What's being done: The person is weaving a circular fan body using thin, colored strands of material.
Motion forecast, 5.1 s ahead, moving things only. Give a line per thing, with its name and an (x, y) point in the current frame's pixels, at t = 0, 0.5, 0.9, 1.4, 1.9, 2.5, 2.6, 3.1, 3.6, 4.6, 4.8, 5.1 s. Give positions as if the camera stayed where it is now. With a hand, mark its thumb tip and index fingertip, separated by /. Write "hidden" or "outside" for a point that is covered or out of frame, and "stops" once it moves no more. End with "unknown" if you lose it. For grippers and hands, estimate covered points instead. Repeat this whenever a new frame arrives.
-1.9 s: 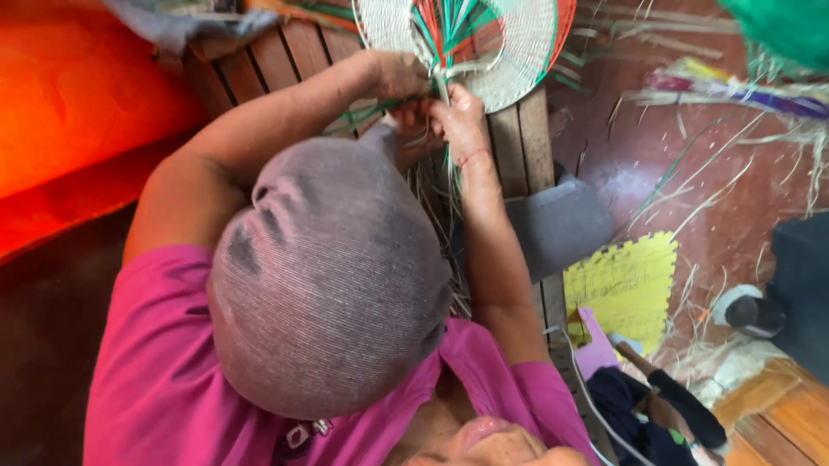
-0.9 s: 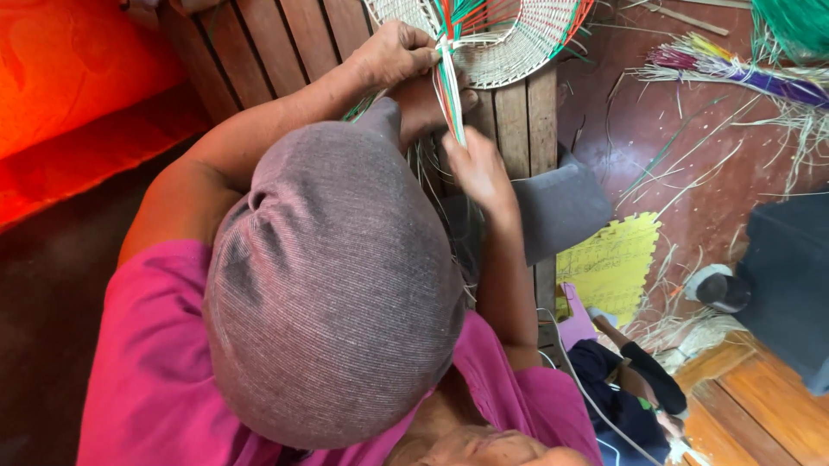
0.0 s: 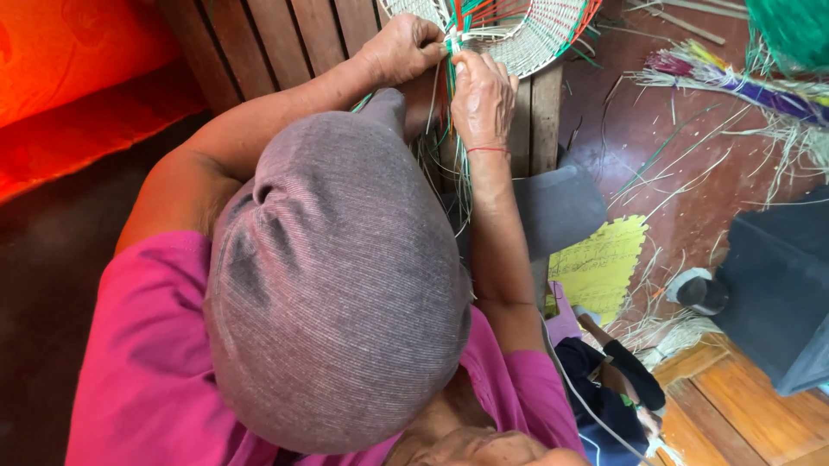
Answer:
left hand: (441, 51)/(430, 59) (442, 50)/(427, 58) (443, 50)/(430, 59) (441, 48)/(439, 57) (440, 49)/(434, 59) (444, 52)/(425, 58) (448, 48)/(432, 61) (449, 46)/(433, 58) stops
right hand: (460, 70)/(452, 61) (448, 62)/(444, 69) (449, 70)/(451, 86) (452, 59)/(447, 63) (449, 65)/(443, 75) (450, 66)/(446, 68) (449, 72)/(444, 72) (453, 61)/(451, 82) unknown

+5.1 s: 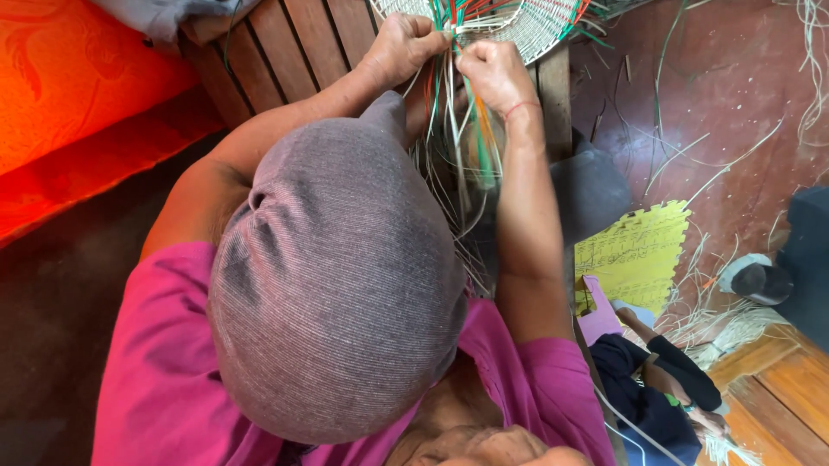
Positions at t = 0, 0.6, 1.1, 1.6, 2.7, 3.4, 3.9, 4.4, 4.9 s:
left hand: (450, 39)/(421, 51) (452, 38)/(442, 47) (454, 37)/(420, 48) (452, 34)/(418, 45) (456, 44)/(435, 63) (448, 43)/(419, 45) stops
right hand: (461, 61)/(460, 75) (463, 47)/(469, 64) (464, 44)/(470, 58) (464, 60)/(467, 80) (413, 102)/(407, 104) (469, 58)/(472, 53) (448, 53)/(447, 63) (455, 58)/(449, 57) (459, 52)/(452, 54)

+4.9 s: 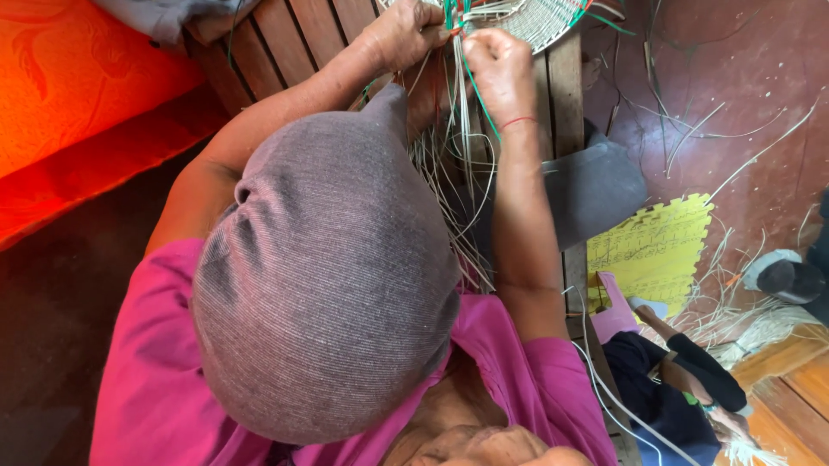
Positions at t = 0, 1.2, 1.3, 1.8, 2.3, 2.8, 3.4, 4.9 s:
left hand: (452, 33)/(424, 38) (448, 37)/(435, 52) (447, 37)/(439, 49) (446, 41)/(433, 53) (451, 29)/(432, 44) (441, 34)/(440, 33) (442, 42)/(438, 43) (446, 34)/(445, 45)
right hand: (468, 44)/(461, 47) (450, 22)/(461, 28) (448, 23)/(456, 29) (461, 49)/(456, 58) (457, 68)/(448, 63) (459, 32)/(454, 44) (459, 37)/(464, 45) (451, 75)/(448, 70)

